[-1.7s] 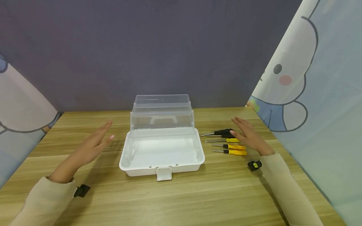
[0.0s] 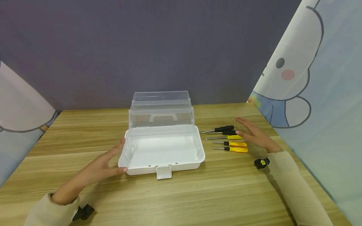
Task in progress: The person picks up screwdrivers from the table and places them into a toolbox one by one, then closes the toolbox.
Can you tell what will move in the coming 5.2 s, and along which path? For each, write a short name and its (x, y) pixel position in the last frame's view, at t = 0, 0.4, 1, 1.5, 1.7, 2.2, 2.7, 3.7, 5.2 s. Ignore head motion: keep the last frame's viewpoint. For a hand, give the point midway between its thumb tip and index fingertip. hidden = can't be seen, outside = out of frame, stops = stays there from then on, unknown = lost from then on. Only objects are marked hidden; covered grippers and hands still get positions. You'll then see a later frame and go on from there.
right hand: (239, 126) (240, 128) (241, 135) (242, 141) (242, 143) (242, 147) (242, 149) (243, 151) (242, 154)

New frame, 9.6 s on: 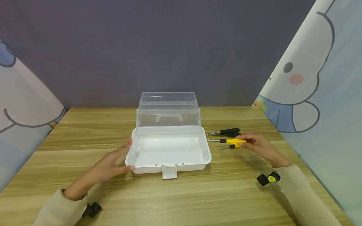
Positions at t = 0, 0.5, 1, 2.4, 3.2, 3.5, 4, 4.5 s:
short yellow screwdriver with black collar: (227, 141) (223, 140) (216, 138) (202, 132) (193, 131) (192, 129) (186, 128) (183, 127)
right hand: (239, 143) (234, 141) (228, 140) (214, 135) (204, 133) (203, 131) (197, 130) (193, 129)

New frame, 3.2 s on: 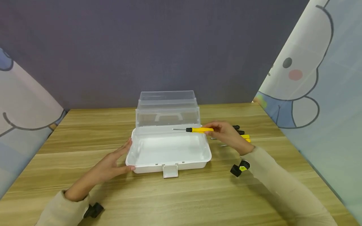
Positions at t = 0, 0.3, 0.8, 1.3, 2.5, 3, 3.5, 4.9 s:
short yellow screwdriver with black collar: (193, 130) (191, 128) (186, 127) (182, 126) (174, 129) (174, 130) stops
right hand: (204, 132) (202, 129) (197, 128) (193, 127) (183, 129) stops

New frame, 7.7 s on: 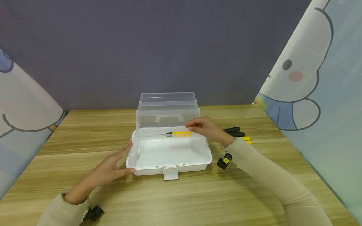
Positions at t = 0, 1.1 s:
right hand: (186, 128) (202, 127)

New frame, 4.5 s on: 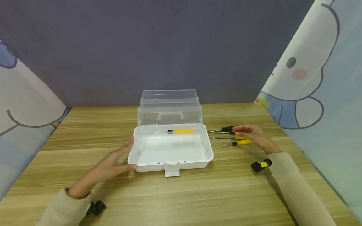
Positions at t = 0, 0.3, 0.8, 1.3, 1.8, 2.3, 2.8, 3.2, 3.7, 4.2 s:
right hand: (237, 132) (239, 132) (244, 135) (247, 136) (247, 137) (248, 140) (248, 144) (249, 145) stops

